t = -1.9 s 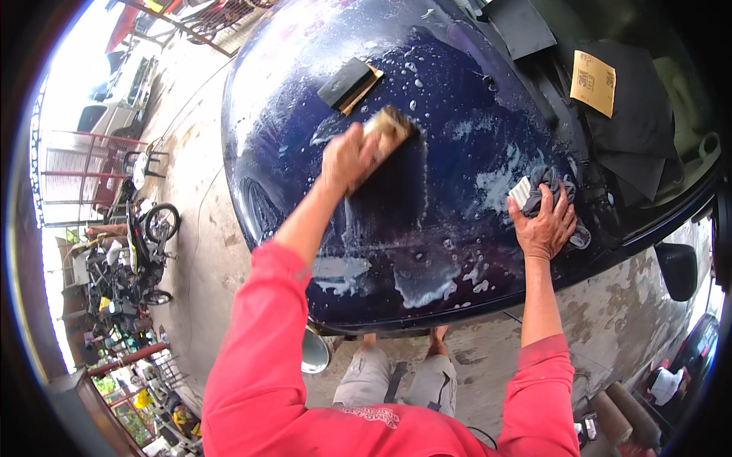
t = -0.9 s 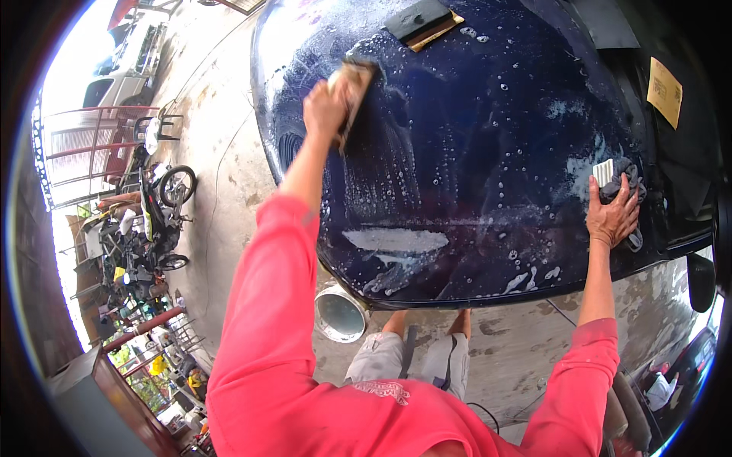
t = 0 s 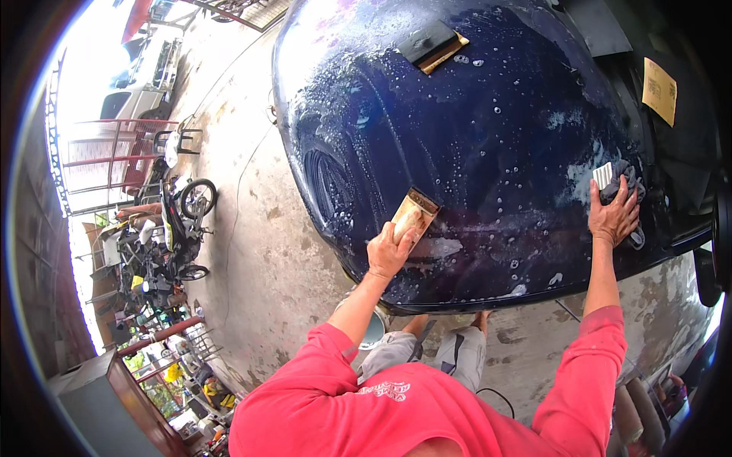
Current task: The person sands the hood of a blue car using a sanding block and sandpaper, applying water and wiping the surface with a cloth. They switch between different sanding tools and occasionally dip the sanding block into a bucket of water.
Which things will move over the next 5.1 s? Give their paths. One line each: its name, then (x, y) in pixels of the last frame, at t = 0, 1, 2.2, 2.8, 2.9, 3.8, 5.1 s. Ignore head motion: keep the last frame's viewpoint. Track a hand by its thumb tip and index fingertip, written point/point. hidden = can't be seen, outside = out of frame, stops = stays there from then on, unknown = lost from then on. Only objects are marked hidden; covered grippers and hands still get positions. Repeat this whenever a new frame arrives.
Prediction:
wooden hand sanding block: (408, 224) (369, 170) (394, 196) (460, 210) (472, 179) (516, 78) (545, 167)
left hand: (408, 217)/(391, 212) (365, 170)/(354, 174) (393, 194)/(379, 184) (465, 211)/(449, 197) (476, 181)/(457, 169) (524, 70)/(498, 70) (543, 164)/(525, 154)
right hand: (596, 181)/(625, 174) (602, 182)/(629, 174) (605, 183)/(631, 176) (592, 180)/(623, 173) (591, 181)/(621, 173) (588, 198)/(608, 179) (589, 198)/(606, 178)

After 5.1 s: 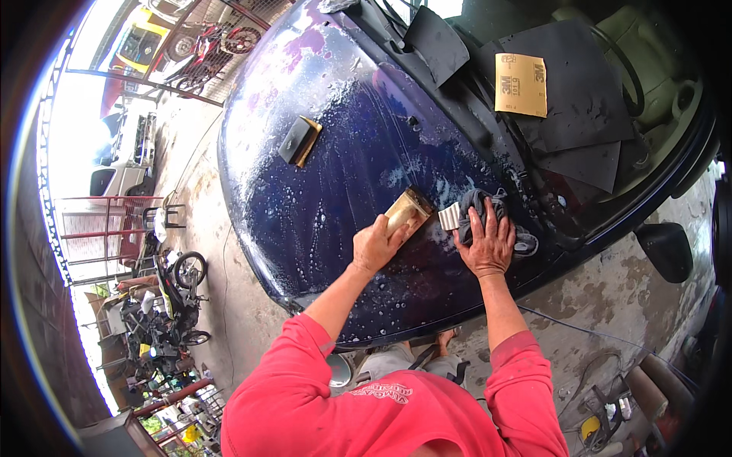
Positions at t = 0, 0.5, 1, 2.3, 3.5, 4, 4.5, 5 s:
wooden hand sanding block: (404, 218) (389, 200) (375, 146) (372, 262) (344, 274) (337, 263) (317, 207) (288, 182)
dark grey cloth: (487, 216) (488, 215) (487, 213) (491, 213) (497, 216) (494, 215) (497, 210) (501, 211)
left hand: (399, 217)/(382, 213) (390, 196)/(374, 197) (374, 141)/(360, 149) (372, 257)/(357, 252) (344, 275)/(330, 270) (337, 264)/(326, 258) (315, 214)/(308, 210) (291, 182)/(281, 182)
right hand: (459, 231)/(473, 207) (459, 231)/(473, 207) (461, 231)/(474, 207) (468, 226)/(478, 201) (477, 222)/(486, 198) (477, 224)/(484, 200) (482, 223)/(489, 199) (489, 222)/(494, 199)

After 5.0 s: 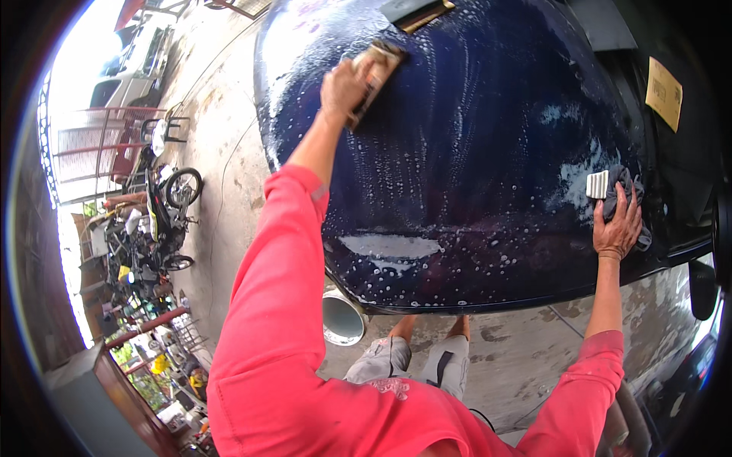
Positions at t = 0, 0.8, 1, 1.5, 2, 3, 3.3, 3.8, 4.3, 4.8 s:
wooden hand sanding block: (371, 78) (387, 222) (370, 103) (434, 132) (489, 128) (506, 112) (472, 33) (462, 113) (441, 197) (414, 212)
dark grey cloth: (622, 195) (619, 197) (620, 201) (618, 203) (614, 203) (610, 201) (608, 204) (610, 202) (614, 201) (616, 199)
left hand: (378, 78)/(358, 78) (385, 218)/(365, 212) (372, 110)/(360, 106) (434, 136)/(410, 128) (488, 122)/(463, 113) (509, 115)/(482, 105) (480, 28)/(469, 21) (463, 111)/(451, 102) (444, 195)/(421, 181) (417, 209)/(395, 200)
right hand: (605, 202)/(620, 182) (603, 198)/(624, 186) (604, 199)/(625, 190) (592, 207)/(616, 190) (588, 207)/(611, 190) (582, 206)/(606, 189) (580, 209)/(604, 190) (581, 206)/(606, 188) (589, 204)/(612, 185) (595, 199)/(616, 183)

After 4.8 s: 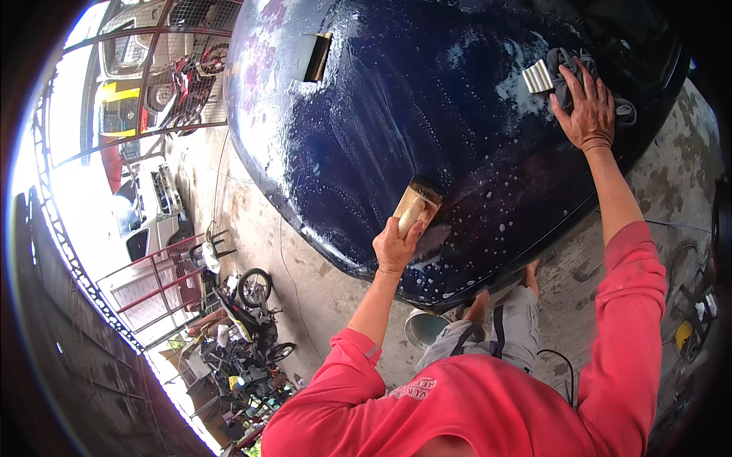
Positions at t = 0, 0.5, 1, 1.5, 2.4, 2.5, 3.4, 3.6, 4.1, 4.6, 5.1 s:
wooden hand sanding block: (415, 211) (386, 190) (331, 162) (301, 156) (370, 243) (310, 208) (401, 197) (394, 152) (439, 193) (427, 204) (414, 161)
dark grey cloth: (576, 77) (578, 75) (579, 74) (586, 71) (589, 71) (592, 67) (576, 73) (576, 75) stops
left hand: (415, 208)/(395, 211) (385, 188)/(370, 194) (329, 157)/(322, 163) (292, 149)/(291, 158) (364, 243)/(355, 250) (306, 200)/(301, 207) (399, 190)/(394, 193) (388, 135)/(380, 144) (433, 182)/(426, 182) (419, 187)/(415, 187) (411, 154)/(403, 160)
right hand: (559, 93)/(563, 62) (562, 90)/(565, 60) (568, 90)/(570, 62) (575, 87)/(578, 59) (580, 83)/(581, 59) (587, 83)/(585, 60) (563, 90)/(567, 61) (561, 92)/(563, 62) (555, 94)/(559, 63) stops

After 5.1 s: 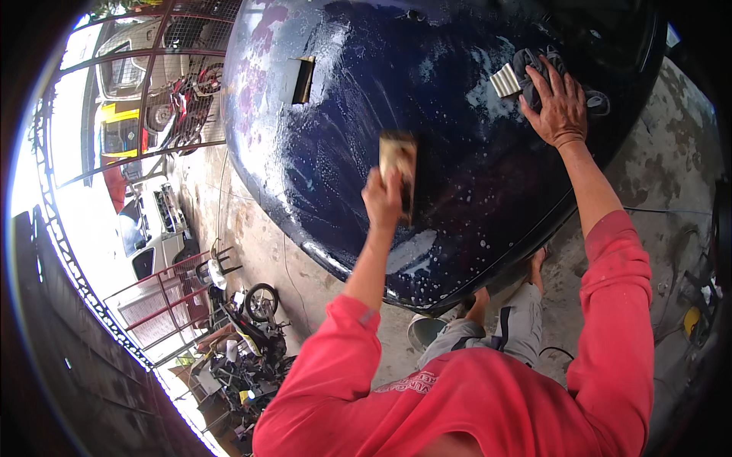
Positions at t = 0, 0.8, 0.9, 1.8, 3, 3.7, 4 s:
wooden hand sanding block: (397, 174) (391, 175) (360, 109) (418, 198) (427, 164) (460, 170) (519, 93)
dark grey cloth: (542, 74) (546, 74) (546, 72) (542, 76) (485, 55) (600, 127) (596, 125)
small white ridged block: (506, 80) (506, 80) (506, 80) (506, 80) (444, 65) (372, 130) (372, 130)
left hand: (393, 167)/(387, 173) (389, 167)/(379, 172) (354, 99)/(350, 113) (410, 186)/(400, 187) (425, 154)/(412, 166) (484, 158)/(470, 146) (522, 103)/(494, 97)
right hand: (528, 94)/(529, 63) (530, 95)/(530, 65) (531, 95)/(531, 66) (524, 96)/(527, 64) (456, 77)/(449, 59) (576, 126)/(594, 115) (569, 126)/(587, 112)

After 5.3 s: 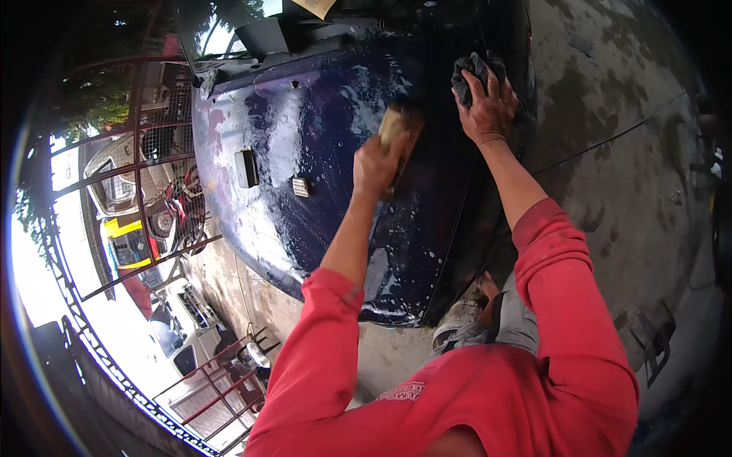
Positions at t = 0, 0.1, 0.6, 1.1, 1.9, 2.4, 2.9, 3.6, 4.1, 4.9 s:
wooden hand sanding block: (397, 143) (380, 229) (374, 204) (400, 150) (380, 201) (379, 165) (370, 213) (396, 153) (374, 190) (401, 103)
dark grey cloth: (478, 77) (478, 77) (479, 74) (480, 73) (330, 160) (430, 82) (447, 71) (459, 60) (469, 50) (467, 44)
left hand: (405, 142)/(391, 142) (387, 216)/(381, 208) (379, 188)/(372, 189) (402, 150)/(392, 153) (379, 186)/(371, 186) (377, 160)/(369, 164) (365, 191)/(369, 200) (404, 160)/(391, 162) (372, 184)/(369, 182) (399, 85)/(391, 97)
right hand: (458, 92)/(463, 71) (458, 94)/(463, 71) (458, 86)/(465, 65) (462, 95)/(466, 69) (341, 165)/(338, 147) (430, 99)/(426, 70) (454, 76)/(438, 50) (463, 75)/(454, 50) (464, 64)/(472, 41) (463, 59)/(467, 34)

